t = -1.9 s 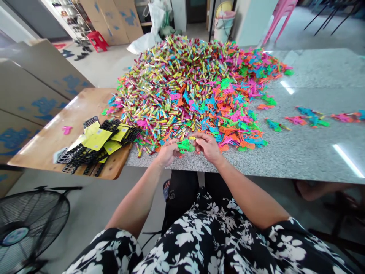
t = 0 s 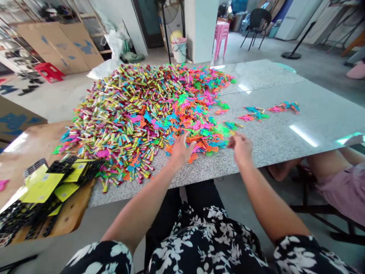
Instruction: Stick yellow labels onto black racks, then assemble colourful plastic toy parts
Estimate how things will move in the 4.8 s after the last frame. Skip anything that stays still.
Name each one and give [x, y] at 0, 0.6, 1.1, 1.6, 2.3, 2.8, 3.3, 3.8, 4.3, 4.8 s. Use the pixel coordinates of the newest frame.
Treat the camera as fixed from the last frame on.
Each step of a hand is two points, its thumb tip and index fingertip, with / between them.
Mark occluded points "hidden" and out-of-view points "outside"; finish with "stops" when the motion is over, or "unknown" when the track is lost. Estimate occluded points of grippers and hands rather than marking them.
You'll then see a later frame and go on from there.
green plastic toy gun: [232, 142] [267, 114] [267, 114] hidden hidden hidden hidden hidden hidden hidden
small yellow wrapped tube: [235, 137] [262, 118] [262, 118] hidden hidden hidden hidden hidden hidden hidden
blue plastic toy gun: hidden [158, 143] [139, 154] [160, 151] [162, 156] [165, 159] [208, 121] [231, 102] stops
small pink wrapped tube: hidden hidden [181, 139] [171, 150] [171, 151] [175, 148] hidden hidden hidden hidden
blue plastic toy gun: hidden hidden hidden hidden hidden hidden [165, 176] [156, 162] [154, 157] [158, 154]
left hand: [195, 143]/[193, 137] [160, 146]/[154, 139] [143, 153]/[142, 155] [166, 155]/[164, 157] [168, 158]/[168, 159] [171, 164]/[167, 168] [169, 173]/[172, 157] [159, 161]/[158, 153] [157, 155]/[154, 153] [161, 153]/[158, 151]
right hand: [234, 135]/[232, 133] [183, 150]/[180, 147] [178, 142]/[178, 143] [170, 152]/[172, 150] [174, 151]/[175, 153] [172, 153]/[175, 154] [211, 127]/[208, 129] [171, 146]/[176, 145] [167, 148]/[170, 150] [170, 151]/[172, 151]

